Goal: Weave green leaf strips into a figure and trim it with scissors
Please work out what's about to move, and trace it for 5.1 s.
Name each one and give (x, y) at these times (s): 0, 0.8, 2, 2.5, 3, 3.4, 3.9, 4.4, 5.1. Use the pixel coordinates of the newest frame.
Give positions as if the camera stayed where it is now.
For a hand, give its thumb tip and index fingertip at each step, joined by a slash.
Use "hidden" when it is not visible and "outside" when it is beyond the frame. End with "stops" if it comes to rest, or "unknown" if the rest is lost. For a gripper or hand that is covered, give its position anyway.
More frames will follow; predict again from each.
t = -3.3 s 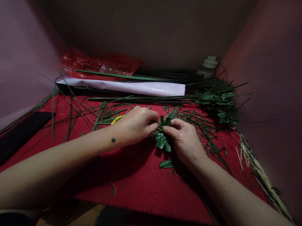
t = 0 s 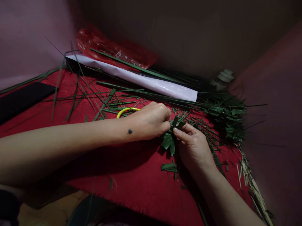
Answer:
left hand: (165, 123)/(163, 130) (167, 123)/(164, 129) (169, 124)/(165, 129) (171, 124)/(166, 129) (169, 126)/(169, 130) (166, 127)/(167, 133) (166, 126)/(166, 132) (166, 129)/(166, 134) (169, 129)/(168, 132)

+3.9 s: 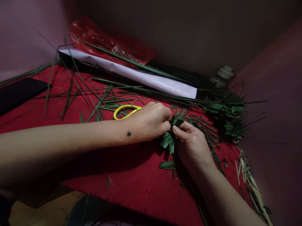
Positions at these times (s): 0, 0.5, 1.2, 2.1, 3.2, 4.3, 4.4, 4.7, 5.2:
left hand: (165, 124)/(164, 130) (165, 127)/(165, 132) (168, 127)/(167, 130) (170, 128)/(164, 132) (166, 128)/(164, 131) (164, 130)/(166, 133) (164, 130)/(166, 133) (168, 127)/(168, 131) (170, 127)/(169, 129)
right hand: (172, 128)/(179, 130) (172, 128)/(175, 128) (172, 127)/(174, 126) (172, 128)/(173, 126) (171, 127)/(172, 125) (173, 126)/(171, 128) (173, 127)/(171, 128) (173, 125)/(173, 127) (172, 127)/(172, 125)

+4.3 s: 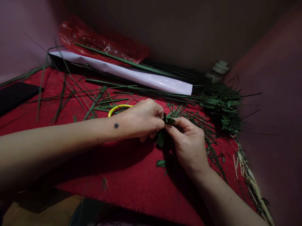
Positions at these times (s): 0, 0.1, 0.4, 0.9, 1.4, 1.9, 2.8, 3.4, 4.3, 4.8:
left hand: (158, 128)/(160, 131) (158, 128)/(161, 131) (162, 125)/(162, 129) (164, 124)/(163, 127) (163, 125)/(159, 129) (164, 127)/(162, 131) (164, 125)/(160, 128) (164, 125)/(160, 127) (166, 124)/(164, 128) (163, 126)/(160, 128)

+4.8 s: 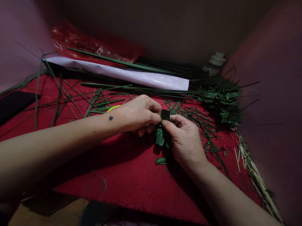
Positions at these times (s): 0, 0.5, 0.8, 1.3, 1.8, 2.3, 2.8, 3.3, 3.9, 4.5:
left hand: (159, 123)/(157, 125) (159, 124)/(157, 125) (159, 124)/(155, 125) (159, 125)/(155, 127) (159, 125)/(158, 125) (155, 124)/(151, 128) (158, 123)/(155, 125) (162, 120)/(158, 122) (165, 115)/(162, 121) (166, 116)/(166, 118)

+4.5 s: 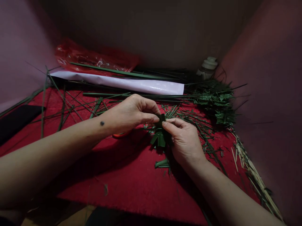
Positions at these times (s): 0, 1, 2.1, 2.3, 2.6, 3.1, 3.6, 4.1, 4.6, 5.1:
left hand: (161, 120)/(161, 122) (159, 115)/(164, 115) (163, 117)/(164, 120) (164, 116)/(165, 121) (170, 116)/(171, 113) (160, 121)/(160, 125) stops
right hand: (162, 122)/(162, 123) (162, 123)/(158, 125) (160, 126)/(157, 126) (158, 127)/(155, 128) (161, 125)/(158, 125) (164, 122)/(164, 120) (166, 123)/(167, 122) stops

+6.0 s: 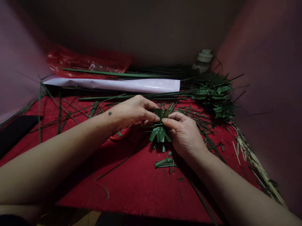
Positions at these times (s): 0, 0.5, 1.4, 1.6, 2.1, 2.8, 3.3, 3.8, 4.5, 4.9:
left hand: (159, 120)/(159, 121) (160, 119)/(158, 121) (159, 120)/(157, 122) (160, 121)/(158, 120) (157, 121)/(155, 117) (161, 121)/(159, 123) (159, 121)/(154, 124) (158, 121)/(155, 125) (161, 119)/(157, 123) (160, 120)/(155, 123)

